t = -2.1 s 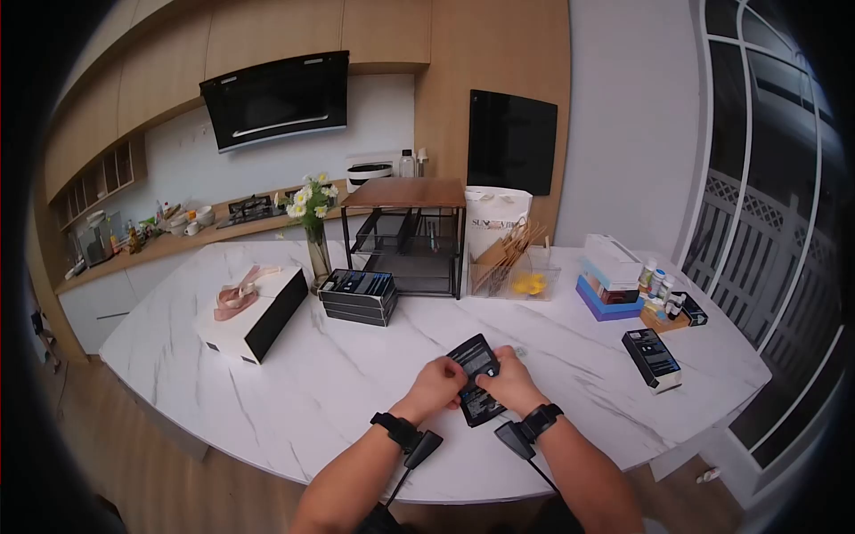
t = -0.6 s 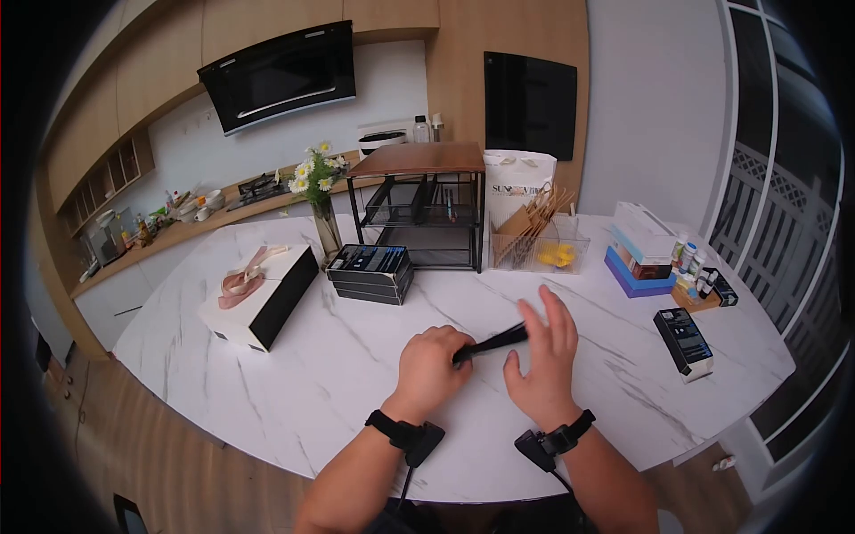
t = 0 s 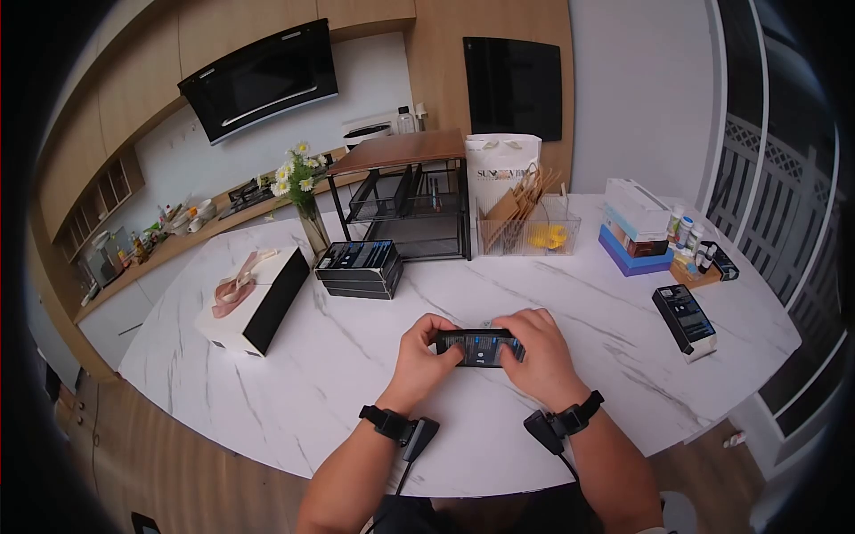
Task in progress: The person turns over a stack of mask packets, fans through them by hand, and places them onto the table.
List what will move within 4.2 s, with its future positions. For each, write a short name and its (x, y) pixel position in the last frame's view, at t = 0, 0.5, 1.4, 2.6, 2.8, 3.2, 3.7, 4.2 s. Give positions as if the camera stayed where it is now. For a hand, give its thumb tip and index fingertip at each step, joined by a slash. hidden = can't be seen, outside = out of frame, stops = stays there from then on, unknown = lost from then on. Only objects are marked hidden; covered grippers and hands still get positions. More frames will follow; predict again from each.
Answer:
stack of black mask packets: (480, 347) (484, 343) (491, 345) (470, 339) (468, 337) (468, 337) (453, 329) (494, 333)
left hand: (460, 350)/(455, 331) (462, 349)/(453, 331) (450, 325)/(455, 341) (458, 329)/(489, 332) (459, 330)/(489, 334) (465, 333)/(497, 344) (477, 338)/(463, 319) (503, 382)/(452, 310)
right hand: (508, 348)/(501, 323) (511, 347)/(522, 313) (511, 336)/(516, 321) (460, 401)/(484, 312) (461, 402)/(483, 312) (461, 398)/(487, 310) (461, 399)/(490, 315) (466, 387)/(472, 329)

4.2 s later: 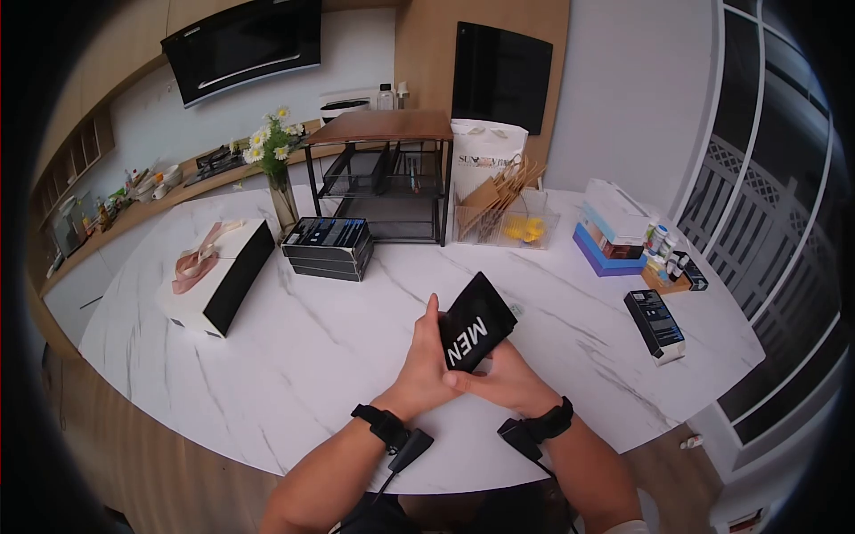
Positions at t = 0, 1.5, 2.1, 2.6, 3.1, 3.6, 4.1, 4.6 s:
stack of black mask packets: (474, 324) (446, 325) (461, 328) (460, 323) (452, 330) (449, 332) (456, 322) (451, 334)
left hand: (479, 375)/(429, 298) (427, 314)/(465, 322) (444, 323)/(465, 333) (438, 325)/(446, 324) (429, 317)/(452, 320) (437, 325)/(444, 318) (422, 314)/(436, 315) (436, 314)/(449, 318)
right hand: (446, 380)/(452, 319) (449, 342)/(438, 322) (466, 339)/(464, 321) (510, 309)/(498, 306) (480, 330)/(474, 336) (482, 331)/(475, 334) (507, 314)/(505, 313) (478, 341)/(469, 330)

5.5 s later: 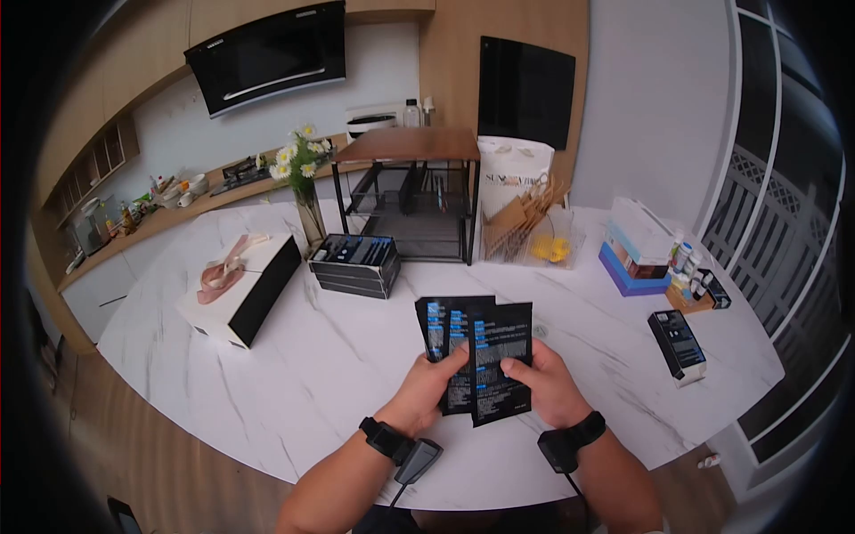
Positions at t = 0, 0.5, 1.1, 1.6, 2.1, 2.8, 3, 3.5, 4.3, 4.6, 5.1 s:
stack of black mask packets: (480, 359) (478, 342) (484, 358) (488, 344) (488, 350) (489, 344) (498, 338) (497, 339) (489, 356) stops
left hand: (467, 344)/(479, 348) (446, 333)/(472, 334) (467, 343)/(481, 348) (460, 340)/(469, 341) (459, 336)/(479, 343) (440, 327)/(466, 334) (449, 331)/(463, 335) (441, 329)/(459, 333) (481, 372)/(473, 337) (487, 382)/(477, 343) (487, 376)/(476, 343)
right hand: (505, 362)/(499, 346) (547, 329)/(547, 318) (510, 360)/(503, 344) (532, 340)/(526, 322) (520, 351)/(514, 334) (528, 346)/(523, 332) (555, 328)/(547, 312) (550, 333)/(544, 319) (505, 362)/(504, 338) (501, 372)/(505, 336) (496, 374)/(504, 343)

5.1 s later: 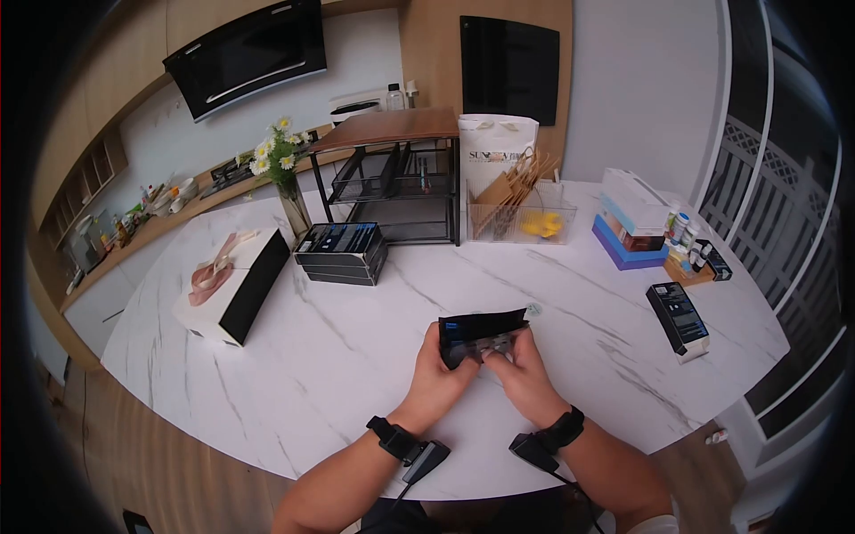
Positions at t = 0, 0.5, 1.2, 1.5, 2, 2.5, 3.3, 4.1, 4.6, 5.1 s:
stack of black mask packets: (481, 336) (449, 310) (481, 336) (480, 333) (482, 320) (482, 339) stops
left hand: (477, 359)/(464, 325) (460, 338)/(440, 313) (470, 356)/(461, 319) (466, 353)/(455, 323) (470, 355)/(465, 328) (456, 355)/(457, 319) (433, 311)/(445, 324) (437, 308)/(444, 329) (430, 303)/(441, 321) (431, 300)/(446, 321)
right hand: (487, 356)/(494, 323) (474, 356)/(494, 319) (492, 355)/(489, 327) (492, 355)/(489, 325) (493, 350)/(497, 323) (509, 339)/(516, 310) (517, 310)/(506, 326) (525, 305)/(505, 319) (503, 344)/(500, 323) (501, 333)/(501, 317)

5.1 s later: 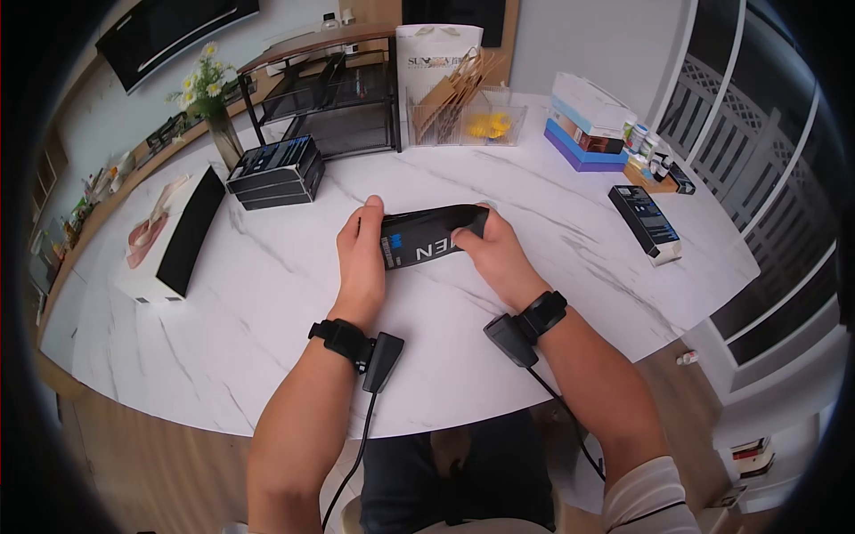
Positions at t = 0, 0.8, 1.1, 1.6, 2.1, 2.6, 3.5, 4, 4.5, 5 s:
stack of black mask packets: (430, 236) (418, 236) (437, 236) (438, 233) (420, 223) (425, 231) (426, 223) (433, 212) (434, 236) (423, 240)
left hand: (370, 196)/(391, 222) (348, 196)/(391, 205) (432, 234)/(423, 211) (421, 264)/(417, 235) (418, 257)/(405, 214) (426, 264)/(422, 235) (418, 251)/(407, 229) (433, 241)/(422, 222) (451, 256)/(444, 234) (450, 255)/(425, 220)
right hand: (455, 230)/(453, 215) (455, 228)/(456, 217) (475, 219)/(475, 216) (469, 219)/(490, 169) (439, 254)/(441, 208) (440, 257)/(436, 227) (439, 256)/(438, 226) (460, 236)/(436, 220) (457, 246)/(434, 233) (453, 248)/(435, 233)

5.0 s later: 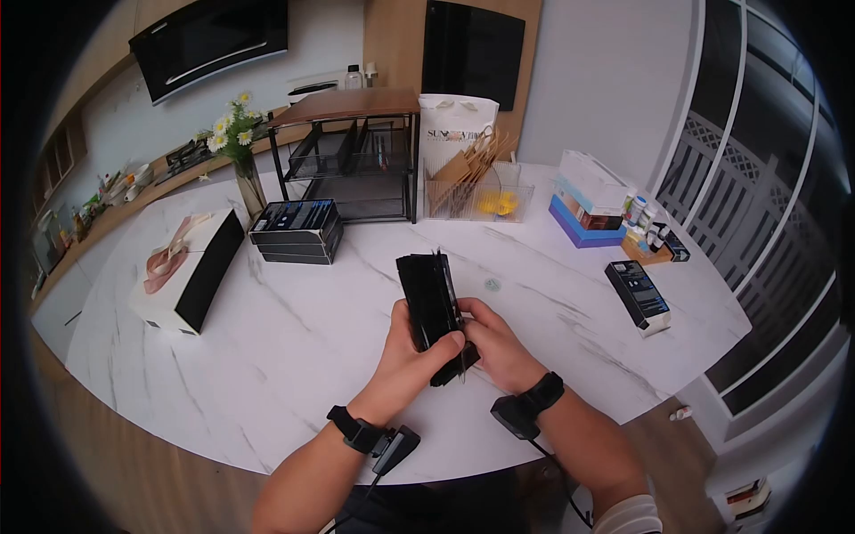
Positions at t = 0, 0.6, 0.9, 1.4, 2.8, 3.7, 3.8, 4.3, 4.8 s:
left hand: (460, 336)/(438, 301) (473, 344)/(440, 303) (467, 343)/(431, 300) (451, 335)/(422, 301) (410, 326)/(398, 295) (417, 325)/(411, 298) (417, 325)/(413, 303) (420, 318)/(406, 276) (424, 331)/(413, 280)
right hand: (461, 325)/(445, 310) (454, 323)/(445, 305) (454, 325)/(447, 307) (451, 333)/(448, 312) (466, 318)/(466, 307) (474, 316)/(475, 290) (479, 309)/(497, 267) (442, 322)/(442, 295) (487, 316)/(475, 300)

